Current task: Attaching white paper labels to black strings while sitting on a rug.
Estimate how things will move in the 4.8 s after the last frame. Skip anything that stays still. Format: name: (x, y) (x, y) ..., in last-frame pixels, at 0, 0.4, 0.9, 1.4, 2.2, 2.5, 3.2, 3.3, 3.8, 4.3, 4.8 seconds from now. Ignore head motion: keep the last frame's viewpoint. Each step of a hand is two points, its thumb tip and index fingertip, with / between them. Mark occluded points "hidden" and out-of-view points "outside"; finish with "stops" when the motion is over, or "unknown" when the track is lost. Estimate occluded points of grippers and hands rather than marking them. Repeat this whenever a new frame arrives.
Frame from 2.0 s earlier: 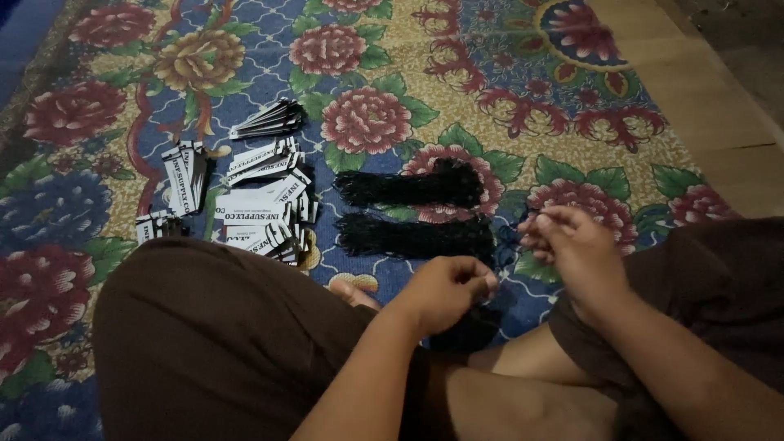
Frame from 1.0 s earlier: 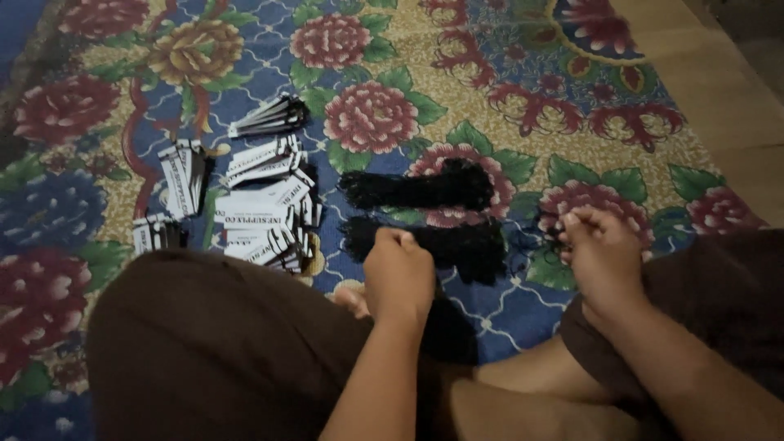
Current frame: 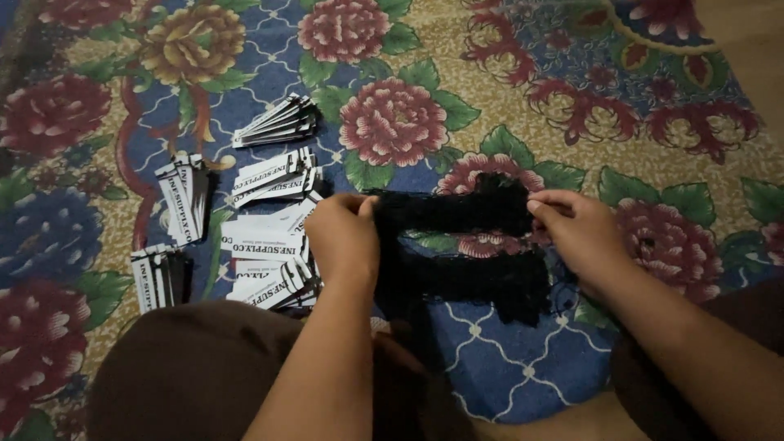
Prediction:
thin black string: hidden hidden hidden (607, 268) (573, 283) (552, 335) (561, 351) (564, 347) (568, 302) (544, 291) (510, 254)
left hand: (370, 205)/(371, 209) (371, 209)/(371, 212) (368, 214)/(361, 210) (370, 232)/(363, 224) (470, 311)/(460, 292) (541, 366)/(546, 329) (550, 362)/(552, 359) (546, 359)/(550, 360) (480, 327)/(480, 325) (439, 310)/(443, 316) (411, 264)/(410, 268)
right hand: (528, 208)/(530, 198) (516, 203)/(519, 199) (631, 225)/(619, 216) (637, 267)/(644, 269) (591, 298)/(590, 279) (550, 337)/(551, 303) (569, 337)/(572, 312) (577, 329)/(584, 310) (657, 282)/(661, 276) (651, 278)/(661, 274) (611, 258)/(614, 251)

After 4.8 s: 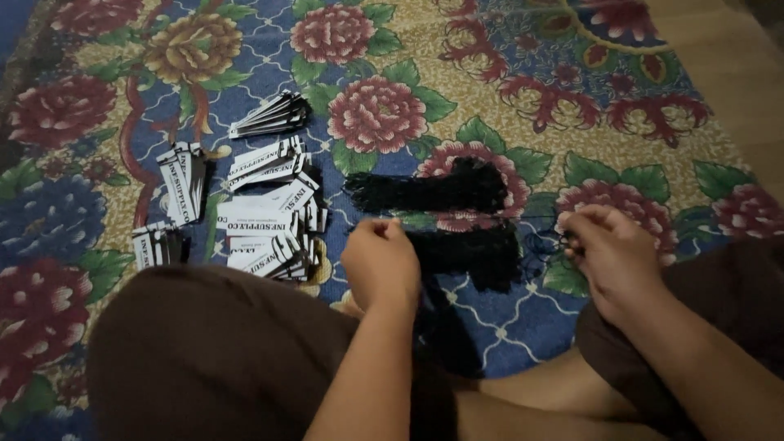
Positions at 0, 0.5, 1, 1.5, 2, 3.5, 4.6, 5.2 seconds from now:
thin black string: (480, 218) (433, 176) (427, 175) hidden hidden hidden hidden hidden
thin black string: hidden hidden hidden hidden (579, 247) (502, 289) (537, 252) (497, 240)
left hand: (391, 226)/(391, 232) (357, 183)/(353, 192) (357, 182)/(351, 191) (349, 186)/(346, 193) (360, 201)/(357, 206) (491, 297)/(498, 292) (455, 263)/(465, 277) (403, 240)/(415, 254)
right hand: (570, 221)/(574, 215) (509, 170)/(520, 167) (496, 172)/(505, 164) (570, 187)/(572, 175) (602, 238)/(603, 236) (508, 290)/(506, 274) (624, 248)/(613, 252) (590, 244)/(586, 241)

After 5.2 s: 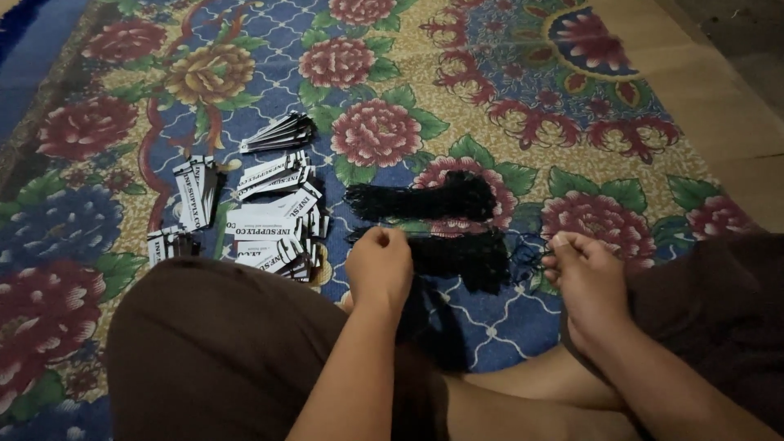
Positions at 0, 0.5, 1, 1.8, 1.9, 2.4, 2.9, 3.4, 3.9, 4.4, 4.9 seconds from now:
thin black string: (478, 235) (457, 213) (423, 185) hidden hidden hidden hidden hidden hidden hidden hidden
thin black string: hidden hidden hidden hidden hidden (549, 252) (542, 248) (545, 246) (499, 267) (500, 276) (516, 272)
left hand: (392, 233)/(404, 248) (380, 222)/(382, 222) (353, 192)/(355, 197) (355, 190)/(342, 192) (355, 193)/(343, 191) (363, 204)/(352, 204) (382, 217)/(369, 210) (395, 230)/(382, 218) (467, 271)/(459, 240) (483, 279)/(488, 276) (493, 286)/(499, 292)
right hand: (561, 239)/(560, 238) (533, 208)/(537, 211) (489, 178)/(494, 179) (507, 188)/(511, 179) (541, 192)/(536, 183) (569, 250)/(565, 239) (566, 257)/(551, 238) (562, 238)/(574, 240) (506, 269)/(505, 258) (504, 279)/(501, 269) (534, 255)/(529, 252)

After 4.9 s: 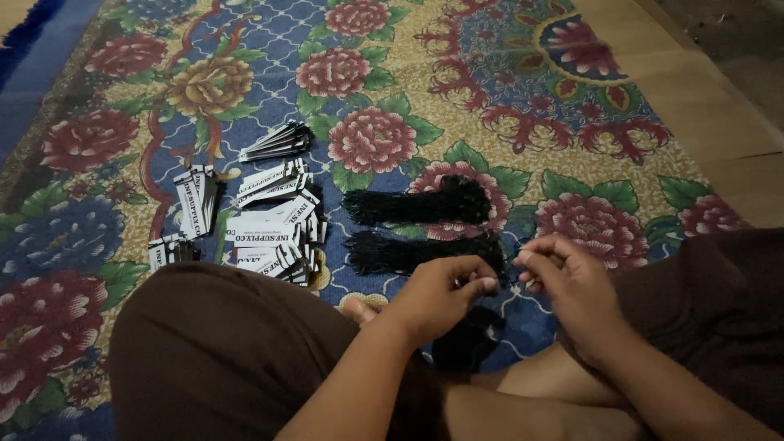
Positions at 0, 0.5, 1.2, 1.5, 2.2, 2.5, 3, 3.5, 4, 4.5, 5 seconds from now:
thin black string: (507, 272) (530, 251) (508, 223) (479, 213) (421, 187) (421, 187) hidden hidden hidden hidden hidden
thin black string: hidden hidden hidden hidden hidden hidden hidden (555, 257) (546, 256) (543, 260) (524, 253)
left hand: (485, 286)/(490, 291) (471, 277)/(476, 277) (425, 238)/(431, 239) (396, 221)/(404, 222) (357, 191)/(358, 196) (358, 193)/(357, 198) (354, 196)/(349, 197) (359, 207)/(354, 207) (374, 217)/(366, 214) (396, 237)/(386, 229) (431, 263)/(423, 248)
right hand: (524, 255)/(520, 253) (595, 230)/(589, 223) (597, 224)/(594, 220) (562, 216)/(553, 211) (487, 186)/(490, 183) (485, 186)/(491, 185) (553, 232)/(545, 224) (590, 251)/(575, 244) (568, 258)/(568, 253) (564, 260)/(565, 246) (540, 257)/(535, 240)

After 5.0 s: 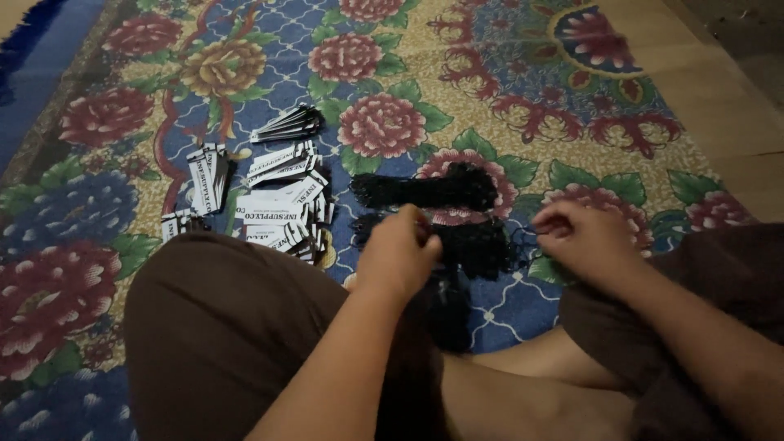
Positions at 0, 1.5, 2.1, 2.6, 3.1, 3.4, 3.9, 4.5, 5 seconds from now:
thin black string: (527, 239) (510, 226) (493, 205) (441, 172) (429, 168) (431, 172) hidden hidden hidden
left hand: (434, 243)/(426, 228) (456, 231)/(458, 237) (418, 190)/(435, 194) (368, 174)/(378, 176) (358, 174)/(364, 181) (364, 180)/(356, 186) (368, 184)/(361, 188) (383, 197)/(375, 198) (396, 203)/(387, 203)
right hand: (542, 243)/(538, 226) (566, 229)/(570, 220) (560, 222)/(568, 212) (510, 176)/(515, 168) (500, 167)/(501, 160) (495, 164)/(510, 161) (539, 253)/(538, 244) (514, 274)/(514, 265) (511, 267)/(510, 260)

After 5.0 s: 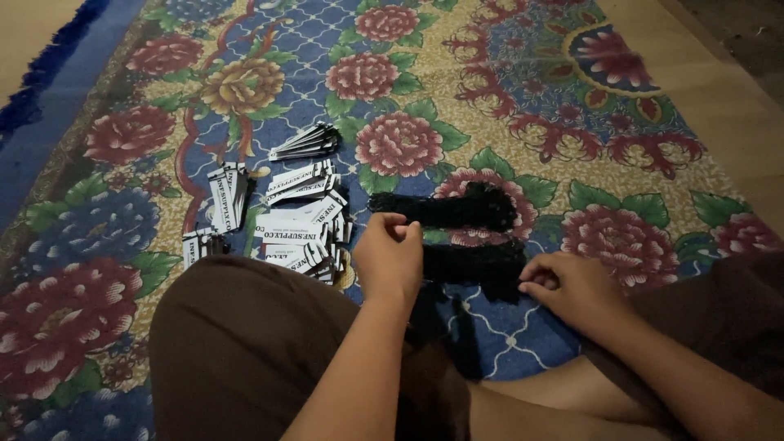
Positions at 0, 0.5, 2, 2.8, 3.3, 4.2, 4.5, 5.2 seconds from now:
thin black string: (521, 284) (521, 284) (515, 275) (474, 241) (455, 247) hidden hidden hidden
thin black string: hidden hidden hidden hidden hidden (533, 288) (542, 275) (534, 255)
left hand: (414, 228)/(404, 228) (420, 231)/(410, 231) (495, 276)/(502, 279) (389, 244)/(399, 250) (382, 242)/(384, 245) (386, 241)/(377, 239) (396, 240)/(383, 234) (491, 260)/(502, 275)
right hand: (530, 291)/(527, 283) (530, 291)/(529, 283) (541, 267)/(540, 265) (561, 246)/(554, 250) (531, 257)/(528, 254) (545, 293)/(549, 285) (557, 276)/(554, 274) (580, 246)/(570, 246)

